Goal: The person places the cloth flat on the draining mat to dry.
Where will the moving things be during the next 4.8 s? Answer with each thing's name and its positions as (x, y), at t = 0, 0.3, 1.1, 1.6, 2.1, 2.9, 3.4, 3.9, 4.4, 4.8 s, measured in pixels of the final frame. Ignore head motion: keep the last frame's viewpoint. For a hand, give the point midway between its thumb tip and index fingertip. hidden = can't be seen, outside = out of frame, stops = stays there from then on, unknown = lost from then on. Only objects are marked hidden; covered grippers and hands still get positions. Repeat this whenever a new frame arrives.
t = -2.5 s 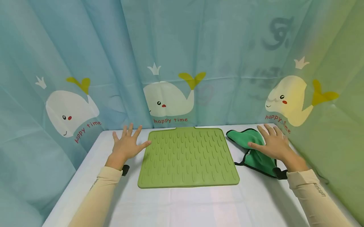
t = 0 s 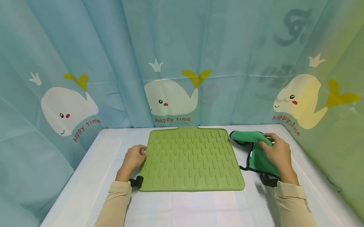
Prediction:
green cloth with black trim: (258, 150) (256, 146) (239, 144) (221, 147) (205, 143) (195, 145) (191, 148) (191, 149) (193, 151) (195, 151)
left hand: (146, 151) (146, 151) (145, 151) (145, 151) (145, 150) (145, 151) (145, 150) (145, 150) (146, 147) (157, 148)
right hand: (264, 137) (262, 132) (245, 129) (226, 132) (206, 129) (193, 131) (190, 144) (190, 150) (201, 147) (217, 154)

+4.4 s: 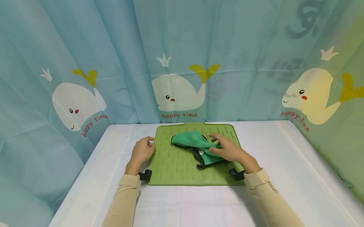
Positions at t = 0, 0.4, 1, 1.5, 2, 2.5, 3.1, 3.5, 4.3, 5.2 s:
left hand: (154, 143) (165, 144) (196, 161) (203, 168) (201, 164) (186, 152) (176, 157) (173, 158) (163, 149) (169, 158)
right hand: (209, 143) (225, 150) (230, 158) (229, 154) (227, 150) (233, 143) (226, 156) (231, 160) (235, 155) (228, 158)

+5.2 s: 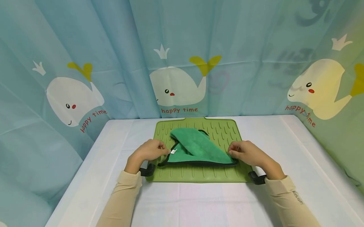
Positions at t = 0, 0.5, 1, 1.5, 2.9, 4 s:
green cloth with black trim: (197, 149) (197, 153) (197, 154) (199, 156) stops
left hand: (168, 155) (171, 152) (166, 156) (174, 150) (163, 147) (167, 144)
right hand: (229, 155) (227, 161) (238, 163) (226, 157) (240, 156) (236, 152)

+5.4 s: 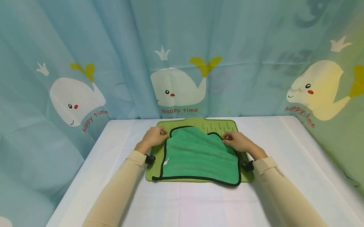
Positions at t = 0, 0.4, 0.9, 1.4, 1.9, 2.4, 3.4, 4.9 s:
left hand: (168, 135) (171, 136) (167, 128) (167, 130) (165, 133) (168, 132) (168, 136) (167, 160)
right hand: (223, 141) (221, 141) (227, 130) (228, 131) (229, 132) (228, 135) (234, 149) (238, 172)

